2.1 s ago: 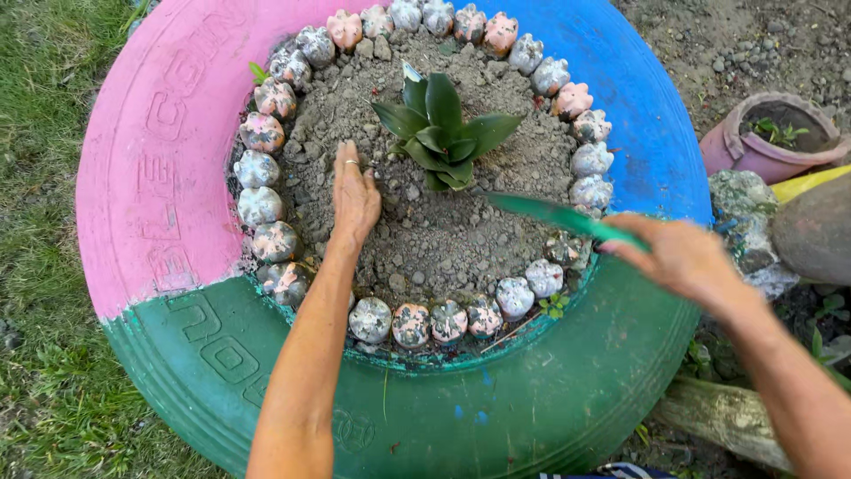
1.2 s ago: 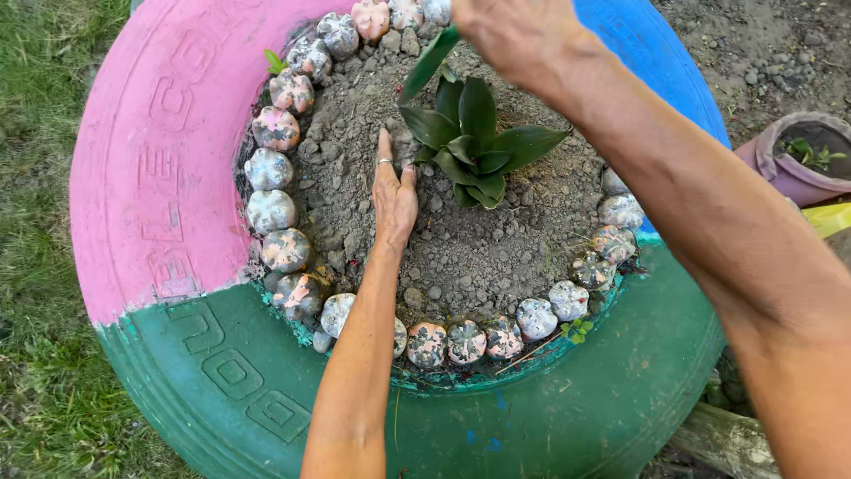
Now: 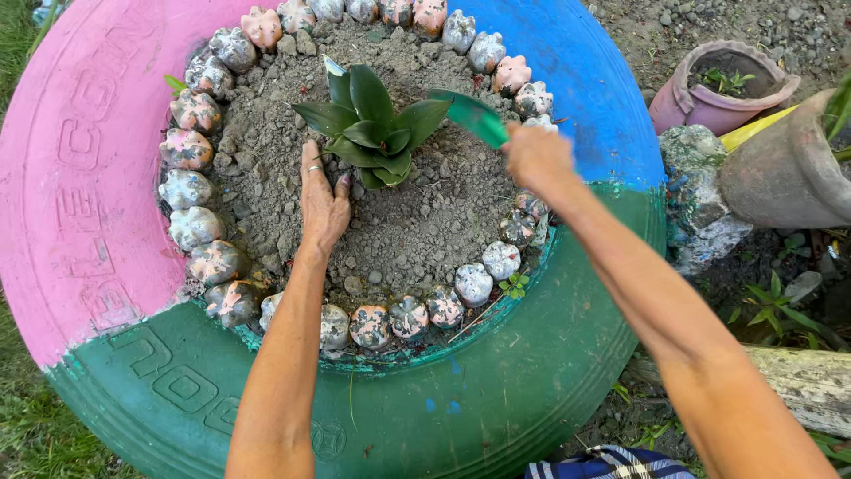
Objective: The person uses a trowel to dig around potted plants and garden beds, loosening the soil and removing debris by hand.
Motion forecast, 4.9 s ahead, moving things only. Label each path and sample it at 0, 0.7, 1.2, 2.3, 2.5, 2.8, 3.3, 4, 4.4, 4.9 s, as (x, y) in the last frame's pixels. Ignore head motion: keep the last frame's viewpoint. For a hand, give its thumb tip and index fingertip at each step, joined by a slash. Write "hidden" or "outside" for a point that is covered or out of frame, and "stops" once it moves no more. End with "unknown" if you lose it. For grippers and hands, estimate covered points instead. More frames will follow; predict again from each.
green hand trowel: (492, 129) (524, 146) (527, 190) (570, 180) (573, 177) (573, 185) (560, 188) (544, 209) (557, 272) hidden
thin dry twig: (476, 321) (476, 321) (476, 321) (476, 321) (476, 321) (476, 321) (501, 315) (535, 307) (527, 312) (519, 318)
left hand: (345, 177)/(312, 137) (345, 192)/(309, 156) (350, 200)/(312, 165) (490, 222)/(489, 217) (516, 203)/(504, 190) (507, 199)/(512, 198) (518, 294)/(521, 273) (504, 330)/(503, 331) (514, 337)/(509, 317) (577, 454)/(534, 417)
right hand: (504, 148)/(510, 140) (546, 156)/(533, 151) (548, 196)/(515, 187) (598, 203)/(586, 176) (602, 203)/(594, 177) (600, 210)/(595, 184) (591, 215)/(586, 188) (577, 238)/(567, 208) (597, 336)/(581, 281) unknown

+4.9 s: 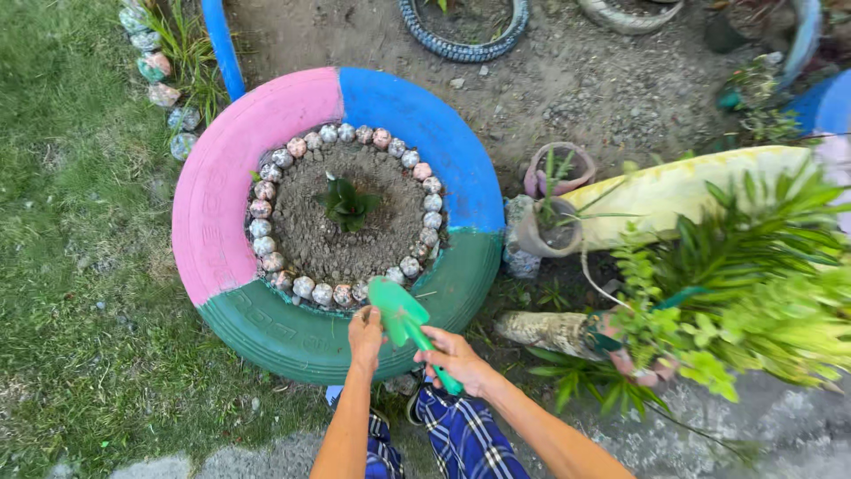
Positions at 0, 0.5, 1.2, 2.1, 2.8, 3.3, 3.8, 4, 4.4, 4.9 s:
green hand trowel: (411, 327) (343, 359) outside outside outside outside outside outside outside outside
left hand: (377, 310)/(375, 307) (310, 325)/(316, 316) outside outside outside outside outside outside outside outside
right hand: (425, 358)/(419, 331) (349, 432)/(352, 372) outside outside outside outside outside outside outside outside

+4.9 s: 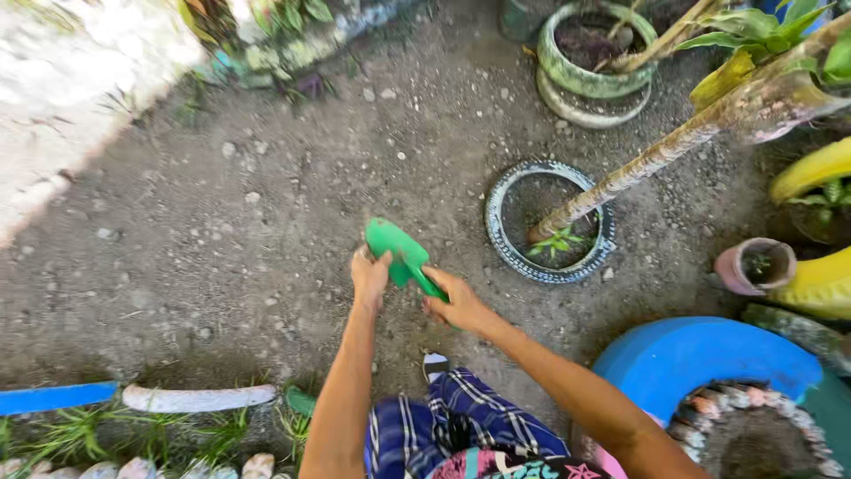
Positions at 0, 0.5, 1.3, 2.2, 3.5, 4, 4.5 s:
green hand trowel: (408, 263) (417, 105) outside outside outside outside outside
left hand: (389, 263)/(380, 249) (398, 106)/(393, 106) outside outside outside outside outside
right hand: (425, 302)/(422, 272) (421, 129)/(424, 107) outside outside outside outside outside

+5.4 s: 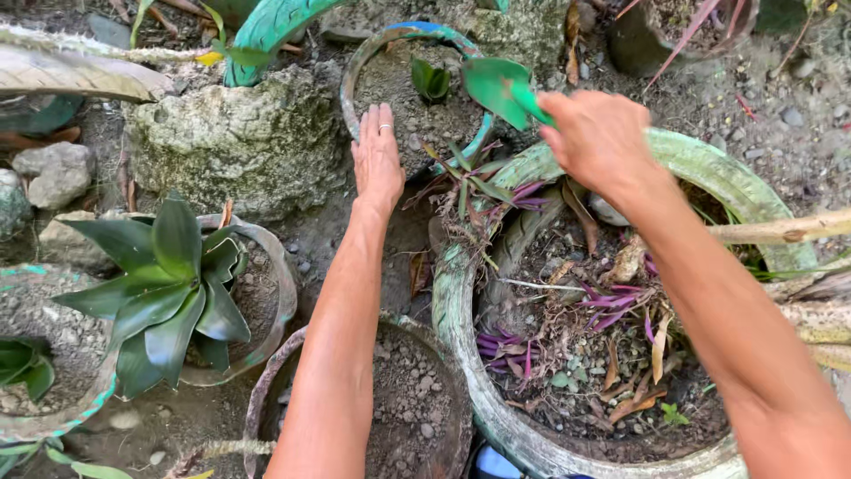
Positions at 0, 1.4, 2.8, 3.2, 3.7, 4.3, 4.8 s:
green hand trowel: (520, 96) (471, 168) (404, 63) (443, 44) (463, 60) (503, 94) (365, 294)
left hand: (387, 162)/(381, 105) (382, 159)/(390, 92) (389, 169)/(392, 105) (389, 167)/(394, 104) (388, 171)/(392, 105) (381, 155)/(397, 109) (255, 306)/(244, 245)
right hand: (541, 139)/(540, 115) (528, 191)/(499, 170) (445, 56)/(456, 62) (479, 33)/(486, 41) (499, 75)/(495, 59) (536, 136)/(535, 109) (433, 314)/(389, 283)

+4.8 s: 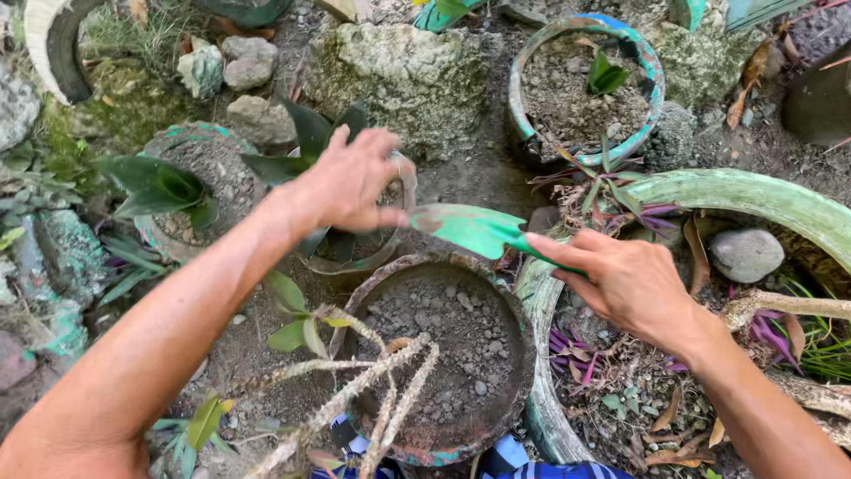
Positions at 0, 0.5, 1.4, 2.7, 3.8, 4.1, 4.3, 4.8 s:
green hand trowel: (508, 234) (426, 238) (457, 234) (487, 198) (435, 234) (399, 219) (222, 192) (202, 243)
left hand: (404, 212)/(411, 160) (383, 236)/(383, 211) (351, 160)/(341, 107) (281, 222)/(258, 195) (286, 215)/(268, 185) (277, 239)/(267, 219) (279, 252)/(270, 229) (282, 257)/(273, 235)
right hand: (562, 274)/(535, 231) (463, 269)/(432, 240) (496, 268)/(474, 235) (533, 238)/(506, 198) (491, 278)/(458, 239) (452, 238)/(400, 215) (291, 190)/(261, 178) (216, 226)/(223, 224)

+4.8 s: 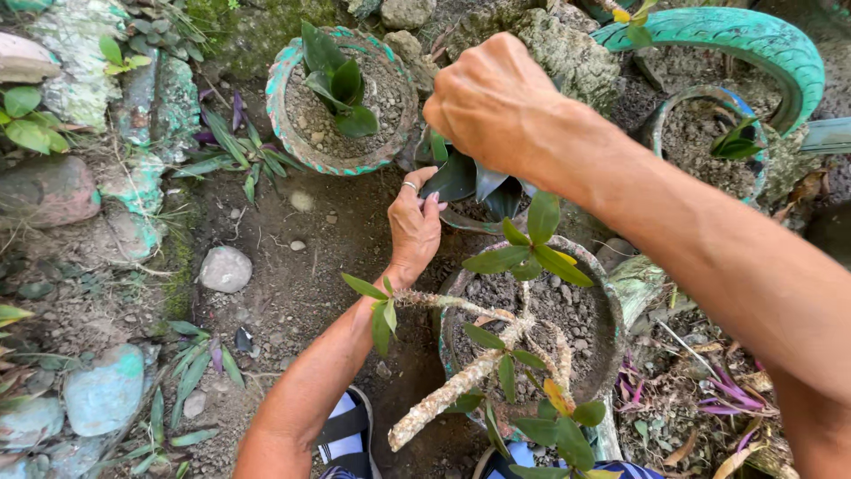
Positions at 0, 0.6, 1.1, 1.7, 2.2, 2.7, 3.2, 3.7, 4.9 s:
green hand trowel: (436, 141) (449, 103) (459, 74) (389, 66) (443, 93) (444, 131) (401, 157) (414, 153) (270, 79)
left hand: (434, 190)/(433, 167) (424, 193)/(422, 173) (358, 165)/(283, 108) (358, 158)/(298, 105) (341, 151)/(303, 108) (330, 151)/(305, 107) (315, 159)/(302, 108) (324, 153)/(294, 121) (327, 148)/(274, 112)
right hand: (464, 129)/(471, 129) (443, 150)/(447, 151) (478, 92)/(466, 76) (417, 79)/(403, 57) (497, 115)/(471, 92) (489, 151)/(469, 132) (437, 183)/(419, 166) (456, 183)/(432, 161) (313, 90)/(325, 96)

